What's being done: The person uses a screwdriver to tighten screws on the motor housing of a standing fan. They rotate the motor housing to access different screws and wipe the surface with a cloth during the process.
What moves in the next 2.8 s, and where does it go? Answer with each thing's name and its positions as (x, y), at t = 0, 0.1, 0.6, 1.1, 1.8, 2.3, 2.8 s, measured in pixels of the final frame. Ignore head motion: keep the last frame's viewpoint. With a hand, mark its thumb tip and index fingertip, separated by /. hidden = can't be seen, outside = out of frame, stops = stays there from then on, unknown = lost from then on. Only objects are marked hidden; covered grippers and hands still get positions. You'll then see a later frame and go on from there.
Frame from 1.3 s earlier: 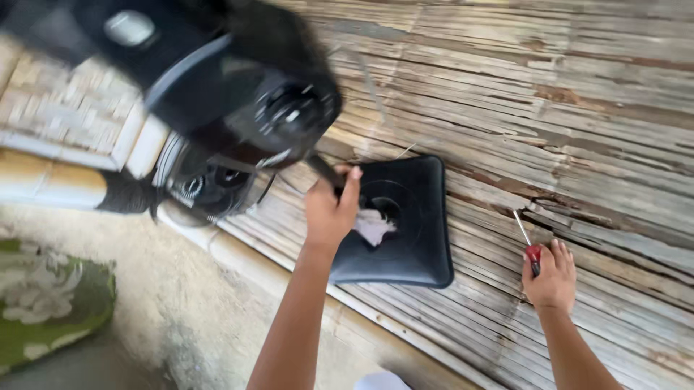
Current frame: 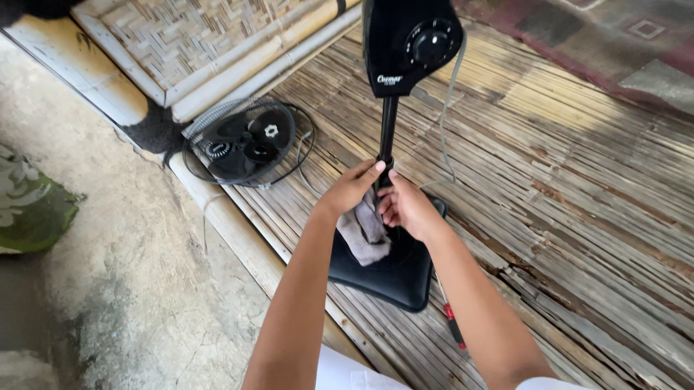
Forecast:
red and black screwdriver: (449, 313) (449, 313) (449, 313) (449, 313) (449, 313) (460, 314) (318, 233)
gray cloth: (364, 233) (364, 232) (363, 233) (366, 233) (347, 253) (308, 276) (194, 237)
left hand: (382, 164)/(384, 163) (383, 164)/(384, 164) (384, 168)/(382, 165) (385, 166)/(383, 164) (350, 206)/(355, 199) (294, 223)/(303, 229) (201, 163)/(203, 183)
right hand: (394, 171)/(385, 193) (388, 174)/(384, 195) (383, 192)/(400, 187) (386, 187)/(398, 184) (416, 232)/(429, 238) (451, 298)/(458, 305) (359, 220)/(359, 220)

